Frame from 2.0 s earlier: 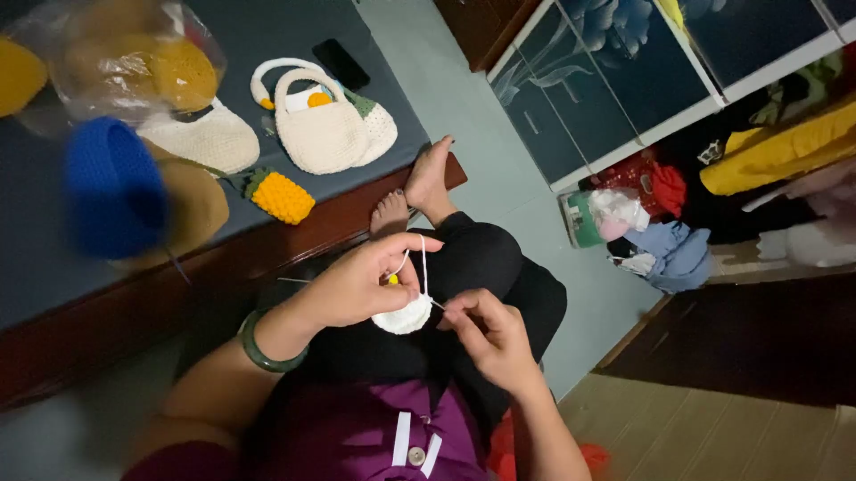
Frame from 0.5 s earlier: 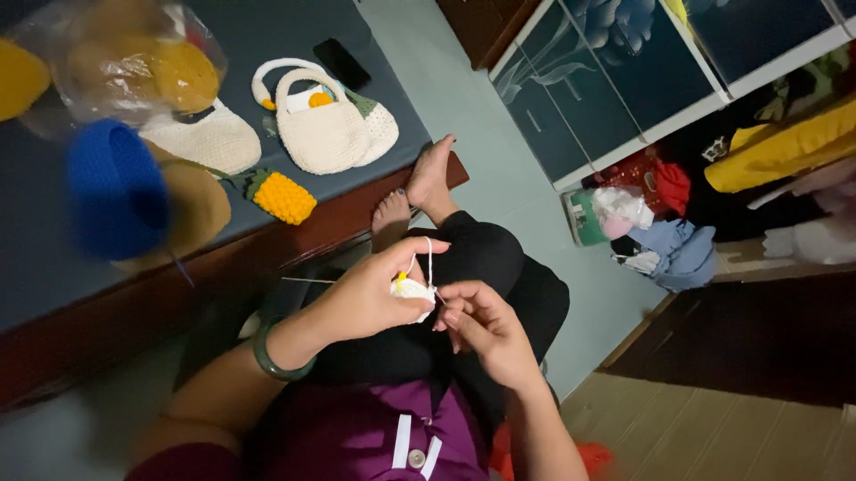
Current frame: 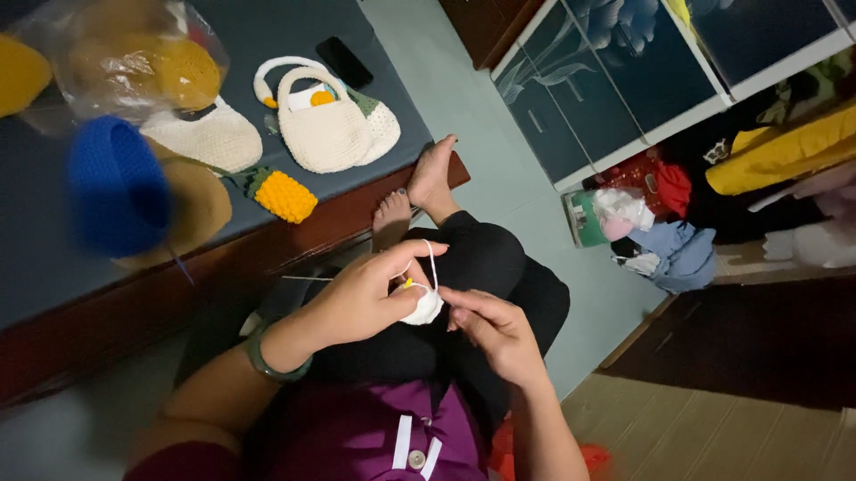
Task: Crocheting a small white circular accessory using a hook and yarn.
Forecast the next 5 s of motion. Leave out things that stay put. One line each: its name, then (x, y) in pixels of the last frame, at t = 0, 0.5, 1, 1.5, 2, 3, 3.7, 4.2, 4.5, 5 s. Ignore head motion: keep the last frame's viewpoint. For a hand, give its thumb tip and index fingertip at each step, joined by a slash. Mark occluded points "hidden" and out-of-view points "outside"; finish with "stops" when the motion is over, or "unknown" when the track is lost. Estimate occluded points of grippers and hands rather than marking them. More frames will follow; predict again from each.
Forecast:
small white crocheted circle with yarn: (423, 306) (422, 304) (419, 286) (422, 276) (423, 286) (416, 297) (413, 291) (406, 293) (409, 297) (423, 300)
yellow-handled crochet hook: (445, 303) (445, 296) (444, 289) (443, 281) (442, 288) (439, 302) (446, 297) (445, 299) (449, 307) (450, 298)
small yellow stitch marker: (408, 283) (406, 292) (410, 293) (413, 284) (403, 275) hidden (414, 264) (414, 265) (418, 269) (415, 278)
left hand: (417, 295)/(441, 251) (417, 300)/(444, 257) (417, 288)/(443, 251) (431, 270)/(439, 247) (418, 289)/(429, 229) (429, 301)/(449, 267) (429, 298)/(444, 243) (420, 302)/(446, 256) (412, 309)/(449, 267) (430, 303)/(449, 255)
right hand: (458, 314)/(443, 294) (469, 330)/(438, 298) (464, 323)/(438, 285) (450, 292)/(444, 266) (454, 301)/(438, 276) (451, 307)/(435, 282) (451, 306)/(448, 295) (456, 314)/(450, 304) (464, 314)/(451, 303) (461, 307)/(449, 285)

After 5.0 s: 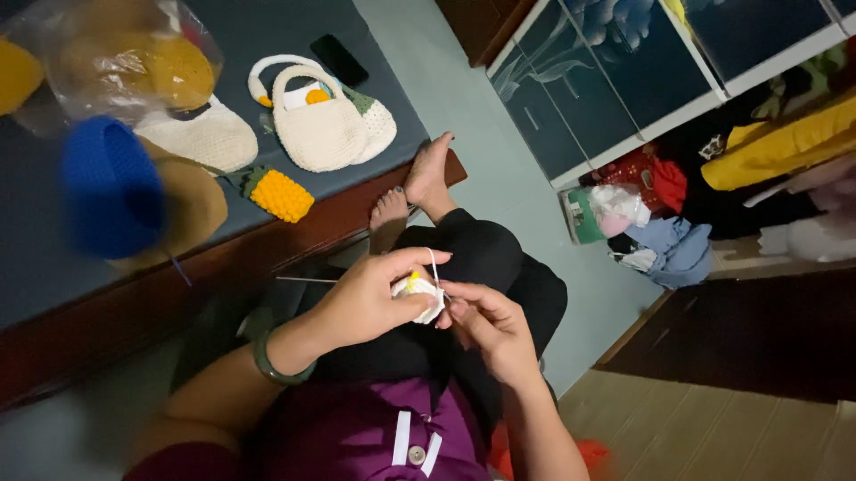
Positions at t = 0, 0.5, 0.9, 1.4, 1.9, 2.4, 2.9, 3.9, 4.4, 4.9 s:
small white crocheted circle with yarn: (421, 301) (416, 303) (418, 281) (421, 285) (416, 282) (423, 279) (408, 285) (406, 291) stops
left hand: (428, 304)/(447, 256) (412, 299)/(437, 268) (415, 287)/(439, 255) (423, 287)/(434, 243) (427, 283)/(437, 273) (434, 285)/(455, 253) (421, 294)/(437, 250) (414, 303)/(437, 261) (403, 304)/(438, 265) (403, 305)/(439, 269)
right hand: (459, 308)/(447, 286) (467, 330)/(437, 300) (466, 320)/(441, 281) (448, 294)/(442, 281) (456, 309)/(439, 286) (452, 291)/(453, 267) (450, 303)/(447, 293) (453, 306)/(448, 296) (460, 325)/(449, 299) (454, 320)/(447, 305)

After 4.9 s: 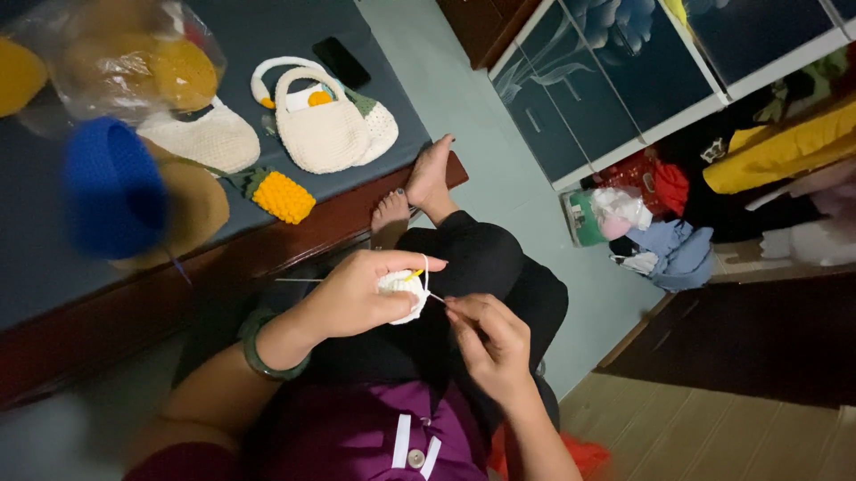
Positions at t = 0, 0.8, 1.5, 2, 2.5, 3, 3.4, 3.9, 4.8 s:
small white crocheted circle with yarn: (403, 295) (423, 308) (419, 311) (420, 299) (426, 287) (420, 284) (417, 285) (432, 291) (405, 284)
small yellow stitch marker: (415, 274) (417, 286) (423, 291) (425, 282) (428, 278) (428, 265) (425, 273) (443, 281) (425, 271)
left hand: (404, 306)/(441, 270) (427, 306)/(438, 277) (417, 301)/(445, 282) (415, 292)/(438, 267) (418, 279)/(437, 255) (429, 284)/(434, 247) (422, 281)/(432, 269) (441, 287)/(456, 272) (404, 293)/(442, 255)
right hand: (455, 321)/(448, 307) (458, 309)/(446, 288) (467, 328)/(442, 304) (466, 323)/(439, 289) (456, 308)/(442, 275) (449, 291)/(440, 282) (457, 305)/(437, 279) (455, 291)/(454, 275) (456, 313)/(450, 302)

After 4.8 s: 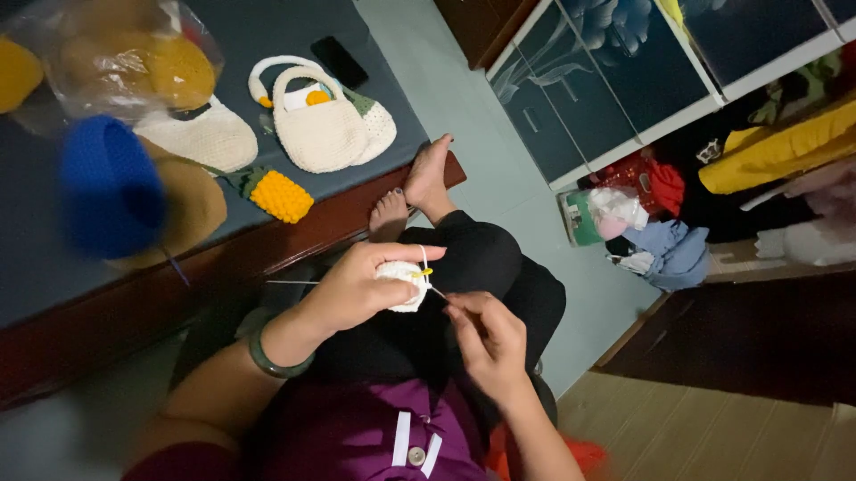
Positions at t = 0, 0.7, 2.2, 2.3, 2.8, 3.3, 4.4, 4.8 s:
small white crocheted circle with yarn: (404, 286) (425, 306) (427, 288) (427, 288) (428, 282) (423, 284) (415, 290) (434, 290)
left hand: (403, 294)/(442, 257) (435, 313)/(454, 269) (419, 280)/(437, 257) (419, 279)/(434, 256) (424, 268)/(436, 261) (425, 287)/(435, 258) (416, 294)/(438, 261) (436, 286)/(450, 269)
right hand: (455, 314)/(450, 303) (454, 307)/(448, 284) (456, 309)/(442, 275) (454, 304)/(441, 275) (452, 293)/(435, 268) (450, 295)/(440, 273) (448, 308)/(434, 278) (454, 296)/(444, 276)

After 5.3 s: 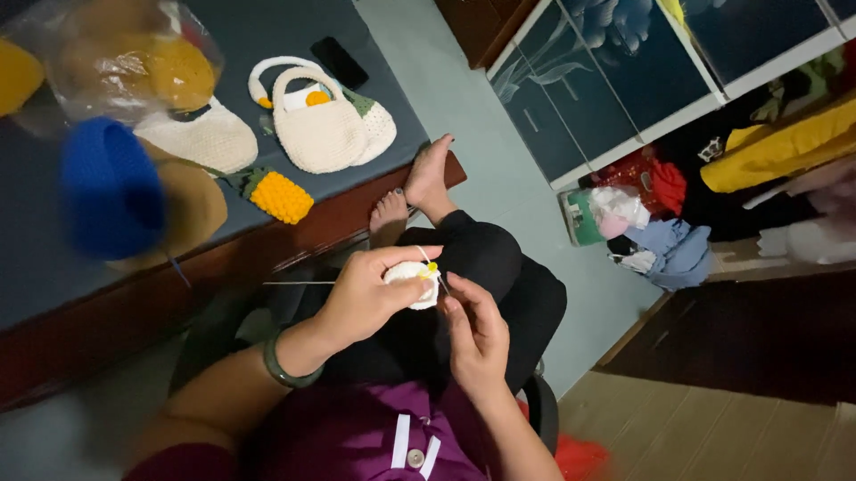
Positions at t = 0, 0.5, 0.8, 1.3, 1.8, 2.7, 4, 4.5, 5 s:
small white crocheted circle with yarn: (413, 285) (405, 283) (406, 285) (434, 310) (446, 303) (451, 297) (439, 284) (439, 303) (432, 297)
yellow-handled crochet hook: (445, 286) (438, 285) (441, 297) (464, 303) (459, 299) (463, 295) (440, 276) (457, 278) (446, 271)
small yellow stitch marker: (431, 267) (428, 273) (430, 280) (446, 293) hidden hidden (424, 298) (297, 150) (258, 184)
left hand: (430, 289)/(438, 254) (411, 290)/(435, 256) (409, 292)/(439, 267) (436, 318)/(450, 283) (428, 290)/(425, 293) (433, 281)/(431, 295) (421, 290)/(412, 297) (291, 143)/(290, 145) (253, 180)/(247, 183)
right hand: (448, 303)/(447, 279) (452, 316)/(444, 292) (458, 312)/(446, 301) (438, 301)/(441, 303) (418, 311)/(434, 300) (433, 296)/(445, 292) (439, 288)/(440, 288) (445, 283)/(443, 280) (437, 280)/(434, 279)

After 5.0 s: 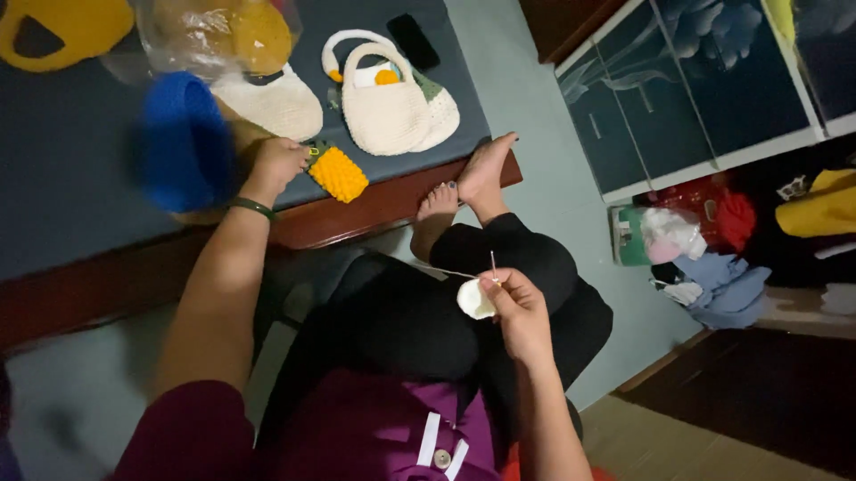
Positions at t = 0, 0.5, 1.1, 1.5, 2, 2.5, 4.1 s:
small white crocheted circle with yarn: (476, 298) (465, 303) (454, 302) (452, 300) (454, 306) (446, 308) (458, 308)
yellow-handled crochet hook: (495, 274) (481, 275) (467, 268) (473, 279) (474, 296) (466, 304) (496, 280)
blue crocheted pouch: (186, 142) (154, 140) (165, 151) stops
left hand: (309, 148)/(303, 150) (205, 124)/(200, 127) (321, 159)/(319, 157) (446, 280)/(435, 297) (465, 309)/(466, 291) (455, 305)/(466, 287) (452, 293)/(461, 288)
right hand: (485, 281)/(481, 279) (471, 286)/(468, 285) (457, 283)/(453, 280) (454, 285)/(452, 278) (478, 304)/(484, 274) (465, 313)/(468, 289) (571, 156)/(543, 166)

